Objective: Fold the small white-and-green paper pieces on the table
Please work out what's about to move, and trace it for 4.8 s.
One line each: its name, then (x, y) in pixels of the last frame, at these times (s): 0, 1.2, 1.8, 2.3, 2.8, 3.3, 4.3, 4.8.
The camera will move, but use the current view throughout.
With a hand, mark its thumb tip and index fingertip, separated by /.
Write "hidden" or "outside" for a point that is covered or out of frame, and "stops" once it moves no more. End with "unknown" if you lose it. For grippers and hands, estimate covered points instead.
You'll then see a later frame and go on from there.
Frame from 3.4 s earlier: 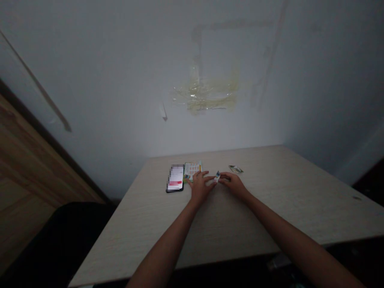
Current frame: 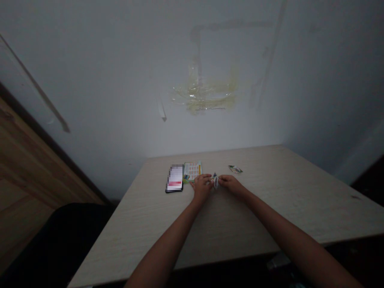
narrow folded white-and-green paper piece: (236, 169) (236, 169) (233, 169) (224, 175) (223, 175) (220, 180) (218, 182) (217, 181)
right hand: (217, 181)/(218, 185) (218, 180)/(217, 179) (236, 173)/(236, 164) (229, 175)/(226, 172) (225, 176)/(226, 175) (224, 178)/(227, 179) (221, 180)/(221, 178) (220, 181)/(218, 174)

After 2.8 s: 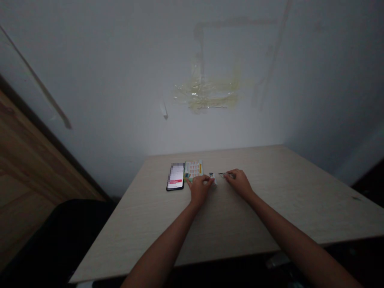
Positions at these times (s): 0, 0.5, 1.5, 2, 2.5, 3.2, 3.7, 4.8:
narrow folded white-and-green paper piece: (223, 174) (221, 179) (218, 181) stops
right hand: (225, 175)/(226, 174) (224, 177)/(227, 178) (221, 179)/(221, 177) (221, 180)/(218, 173) (220, 181)/(218, 174) (219, 186)/(216, 175) stops

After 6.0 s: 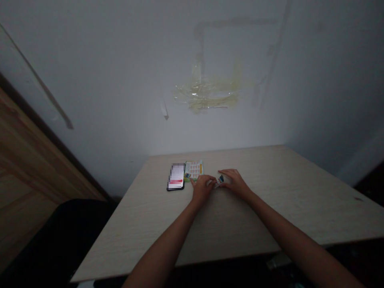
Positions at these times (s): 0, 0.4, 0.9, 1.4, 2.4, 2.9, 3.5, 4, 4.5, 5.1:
right hand: (221, 184)/(219, 173) (222, 183)/(221, 176) (222, 184)/(219, 177) (222, 186)/(220, 181) (223, 183)/(222, 181) (223, 182)/(223, 184) (223, 179)/(222, 177) (223, 181)/(222, 182) (221, 181)/(221, 184) (220, 182)/(219, 178)

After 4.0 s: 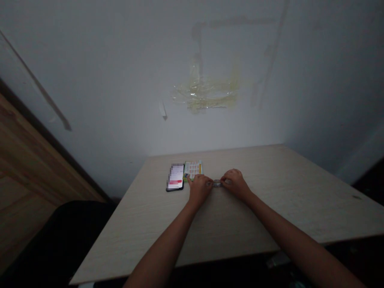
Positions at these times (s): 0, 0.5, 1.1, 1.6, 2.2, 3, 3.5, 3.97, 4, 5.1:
folded white paper piece with dark tip: (217, 183) (217, 185) (216, 182) (216, 182) (228, 172) (235, 168) (237, 168) stops
right hand: (222, 181)/(222, 182) (221, 181)/(221, 183) (220, 182)/(218, 178) (223, 182)/(221, 182) (231, 172)/(231, 174) (238, 170)/(238, 171) (239, 170)/(239, 169) (241, 170)/(240, 170) stops

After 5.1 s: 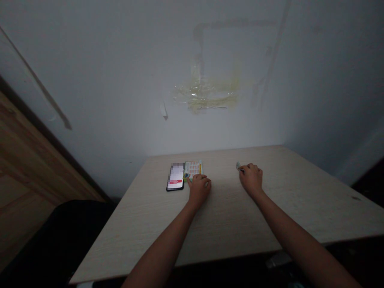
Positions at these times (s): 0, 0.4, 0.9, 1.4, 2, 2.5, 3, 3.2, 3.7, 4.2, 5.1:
white-and-green printed paper sheet: (193, 170) (193, 170) (193, 170) (193, 170) (195, 170) (205, 172) (208, 174) (213, 177) (214, 178) (216, 181) (216, 181)
left hand: (209, 182)/(211, 183) (209, 182)/(211, 182) (206, 179)/(202, 173) (204, 180)/(202, 176) (203, 177)/(202, 179) (212, 180)/(212, 180) (217, 184)/(216, 183) (214, 181)/(214, 181) (215, 186)/(215, 182) (217, 193)/(216, 184) (216, 190)/(215, 184)
right hand: (242, 171)/(241, 169) (243, 170)/(242, 168) (223, 182)/(219, 176) (222, 183)/(218, 178) (222, 183)/(218, 178) (224, 181)/(218, 173) (224, 184)/(215, 181) (223, 182)/(219, 181) (221, 187)/(218, 181) (224, 193)/(219, 182) (223, 189)/(220, 183)

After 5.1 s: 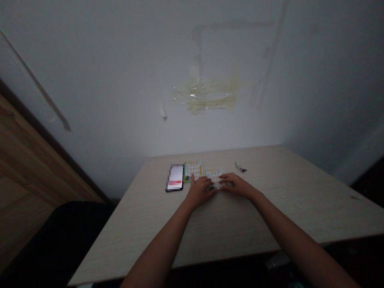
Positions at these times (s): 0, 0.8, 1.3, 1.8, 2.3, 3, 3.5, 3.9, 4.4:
left hand: (216, 191)/(215, 185) (214, 183)/(214, 176) (214, 185)/(215, 185) (215, 186)/(218, 185) (216, 190)/(220, 186) (210, 185)/(212, 184) stops
right hand: (222, 189)/(219, 184) (221, 180)/(224, 176) (221, 183)/(220, 183) (222, 183)/(220, 182) (224, 180)/(220, 177) (224, 182)/(218, 177) (223, 183)/(218, 178) (222, 184)/(216, 178) (223, 181)/(218, 175)

